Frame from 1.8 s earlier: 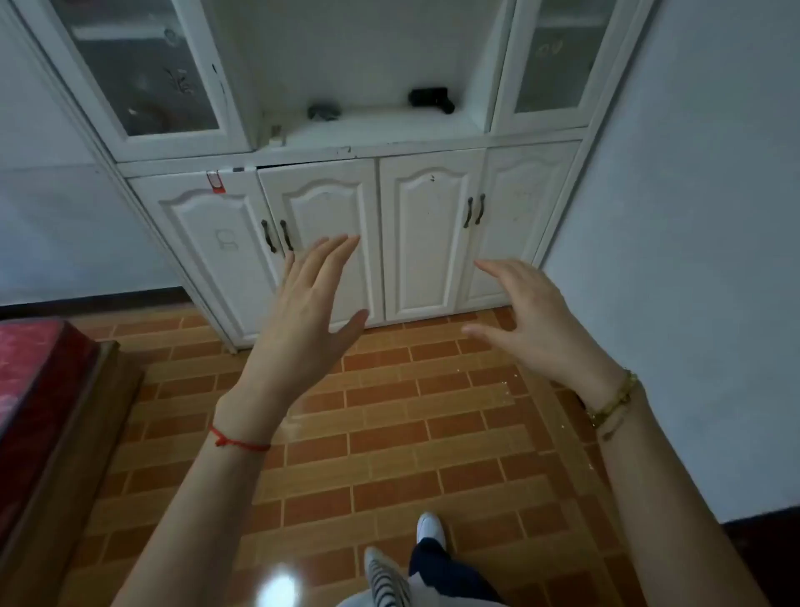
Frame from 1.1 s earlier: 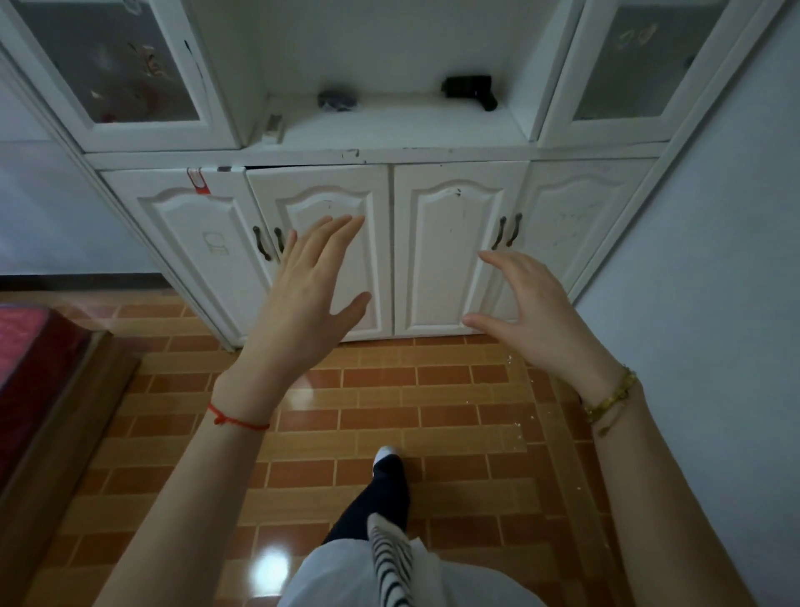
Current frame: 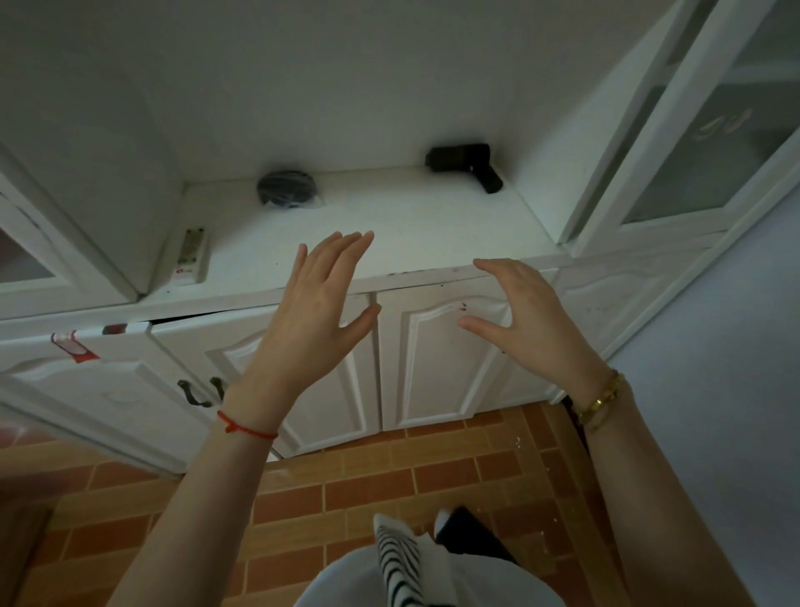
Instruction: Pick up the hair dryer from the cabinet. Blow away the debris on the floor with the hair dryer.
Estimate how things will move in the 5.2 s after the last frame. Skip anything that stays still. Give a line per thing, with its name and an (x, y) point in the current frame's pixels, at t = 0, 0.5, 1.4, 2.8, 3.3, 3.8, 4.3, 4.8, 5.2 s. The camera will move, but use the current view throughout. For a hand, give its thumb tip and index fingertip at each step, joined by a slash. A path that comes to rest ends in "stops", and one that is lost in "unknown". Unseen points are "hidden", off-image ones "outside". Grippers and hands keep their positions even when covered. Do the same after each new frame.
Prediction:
black hair dryer: (466, 159) (466, 159) (466, 159) (465, 145) (479, 154) (518, 165) (603, 228) (754, 332) outside
left hand: (375, 304)/(365, 234) (402, 238)/(393, 178) (437, 193)/(418, 163) (427, 146)/(402, 160) (442, 146)/(435, 156) (469, 154)/(470, 159) (552, 202)/(555, 208) (689, 294)/(684, 295) outside/(796, 395)
right hand: (459, 316)/(477, 258) (464, 238)/(477, 190) (485, 170)/(495, 153) (480, 177)/(494, 163) (489, 191)/(508, 173) (527, 182)/(508, 190) (601, 253)/(586, 247) (741, 354)/(723, 358) outside

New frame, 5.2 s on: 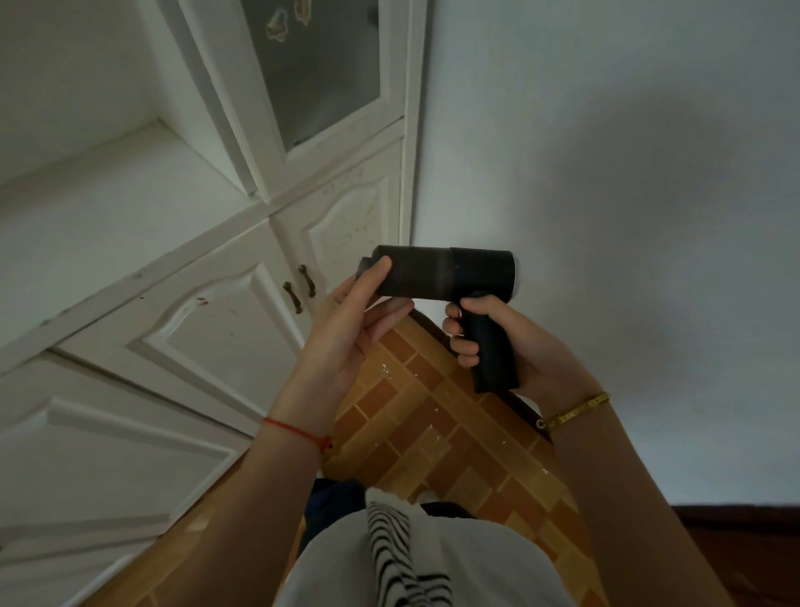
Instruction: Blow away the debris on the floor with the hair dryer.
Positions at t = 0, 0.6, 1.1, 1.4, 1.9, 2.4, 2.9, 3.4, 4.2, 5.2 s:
black hair dryer: (459, 277) (509, 296) (500, 288) (506, 278) (504, 273) (488, 277) (455, 314) (421, 376) (384, 426) (397, 394)
left hand: (392, 266)/(400, 267) (429, 269)/(436, 274) (425, 263)/(430, 262) (430, 257)/(435, 256) (435, 257)/(440, 258) (426, 267)/(430, 270) (410, 308)/(416, 310) (386, 370)/(383, 371) (366, 421)/(365, 412) (373, 410)/(371, 394)
right hand: (454, 306)/(452, 318) (499, 316)/(496, 335) (490, 309)/(489, 327) (496, 301)/(496, 316) (492, 295)/(494, 311) (481, 298)/(478, 310) (456, 315)/(448, 337) (418, 379)/(420, 383) (382, 433)/(386, 430) (391, 400)/(397, 392)

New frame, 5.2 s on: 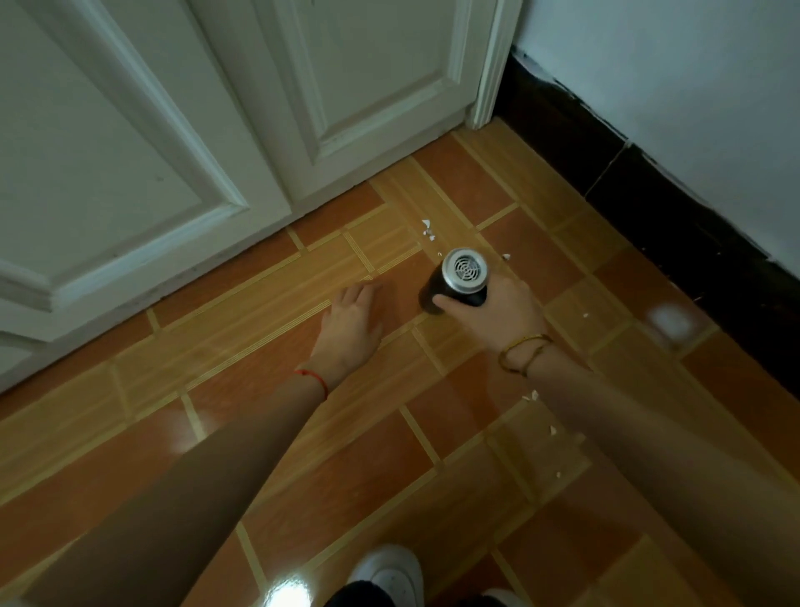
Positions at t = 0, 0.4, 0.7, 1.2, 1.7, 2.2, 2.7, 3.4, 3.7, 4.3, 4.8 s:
black hair dryer: (458, 282) (470, 223) (470, 203) (455, 189) (540, 218) (522, 250) (550, 276) (617, 357) (598, 362) (596, 397) (607, 412)
left hand: (379, 322)/(379, 280) (427, 304)/(410, 252) (429, 317)/(408, 260) (429, 316)/(407, 260) (434, 316)/(414, 256) (451, 330)/(442, 270) (457, 355)/(446, 288) (514, 403)/(519, 330) (507, 412)/(513, 333) (504, 417)/(512, 332) (507, 425)/(523, 339)
right hand: (434, 298)/(455, 281) (447, 236)/(468, 226) (445, 215)/(469, 205) (431, 201)/(456, 188) (517, 227)/(545, 213) (500, 263)/(518, 248) (530, 291)/(550, 273) (591, 372)/(613, 351) (575, 375)/(601, 342) (575, 414)/(592, 376) (585, 427)/(601, 387)

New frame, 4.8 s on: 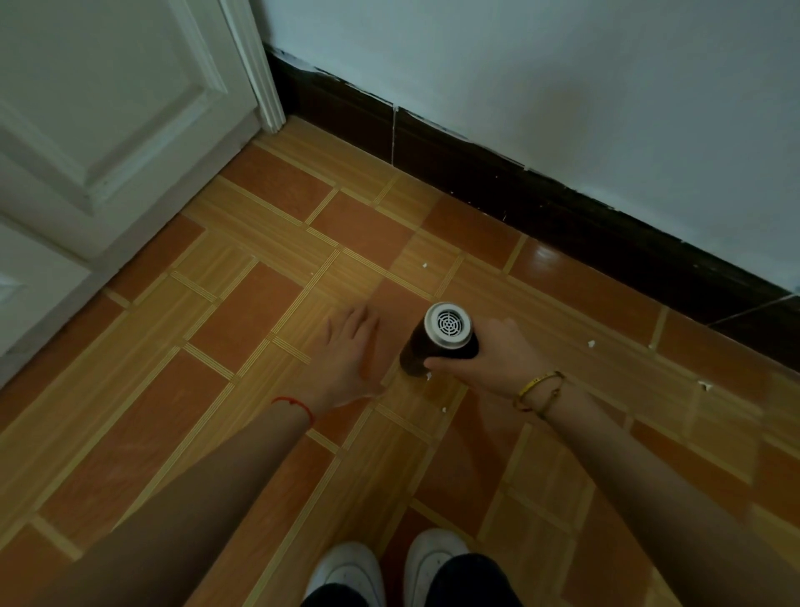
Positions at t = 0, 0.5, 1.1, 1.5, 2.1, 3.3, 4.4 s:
black hair dryer: (441, 339) (459, 359) (473, 362) (472, 296) (458, 233) (656, 340) (762, 364)
left hand: (387, 388)/(373, 307) (401, 393)/(389, 310) (408, 393)/(401, 311) (406, 372)/(389, 301) (416, 334)/(408, 299) (534, 384)/(541, 328) (602, 399)/(613, 338)
right hand: (425, 359)/(434, 321) (444, 384)/(450, 339) (457, 390)/(466, 346) (453, 315)/(471, 284) (436, 245)/(465, 226) (628, 344)/(660, 338) (729, 361)/(761, 367)

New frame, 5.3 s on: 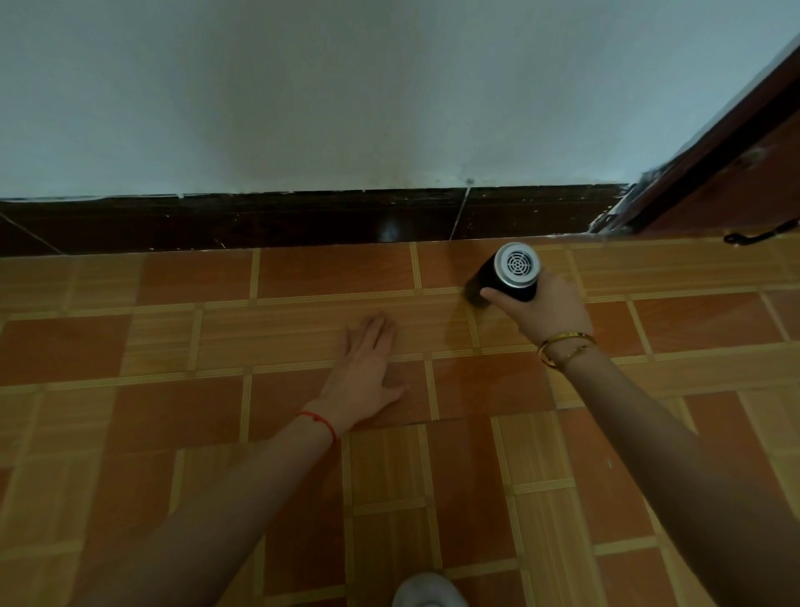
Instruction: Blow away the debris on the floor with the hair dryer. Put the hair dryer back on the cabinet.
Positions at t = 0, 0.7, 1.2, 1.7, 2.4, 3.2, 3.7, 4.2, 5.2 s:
black hair dryer: (508, 277) (452, 351) (486, 373) (611, 370) (556, 338) (431, 275) (398, 287) (300, 309) (204, 353)
left hand: (410, 380)/(393, 315) (377, 392)/(377, 322) (397, 399)/(395, 331) (461, 410)/(458, 340) (449, 398)/(447, 332) (362, 372)/(343, 316) (332, 359)/(313, 318) (248, 328)/(260, 323) (143, 374)/(165, 364)
right hand: (482, 289)/(511, 284) (433, 376)/(448, 337) (464, 396)/(487, 370) (582, 380)/(618, 371) (528, 351)/(557, 338) (410, 294)/(439, 261) (376, 306)/(404, 280) (292, 310)/(301, 347) (188, 362)/(213, 398)

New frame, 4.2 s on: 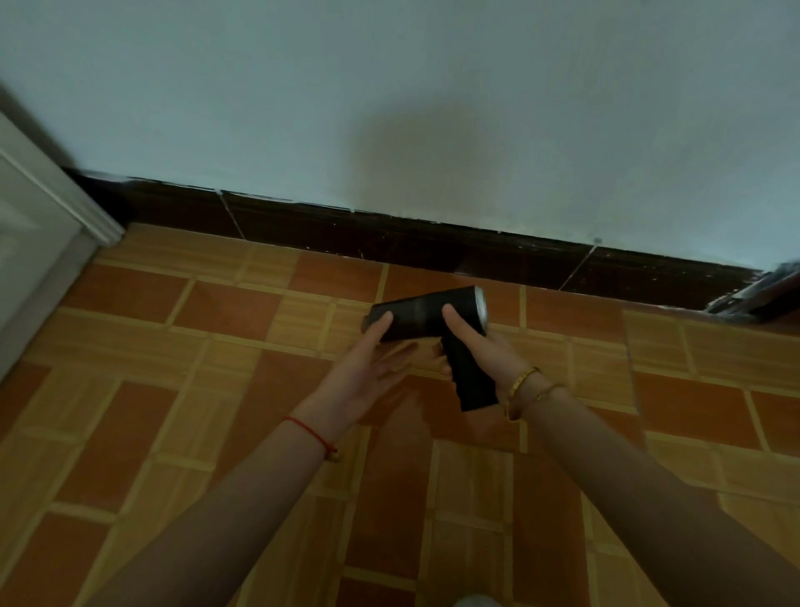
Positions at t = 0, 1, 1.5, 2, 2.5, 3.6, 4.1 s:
black hair dryer: (440, 317) (363, 334) (341, 343) (327, 351) (317, 353) (178, 202) hidden
left hand: (395, 323)/(398, 322) (318, 338)/(322, 336) (288, 348)/(297, 348) (274, 356)/(280, 357) (262, 360)/(269, 361) (17, 215)/(68, 240) unknown
right hand: (439, 314)/(435, 348) (360, 335)/(359, 371) (339, 342)/(343, 382) (324, 348)/(328, 386) (311, 350)/(318, 389) (173, 167)/(185, 297) unknown

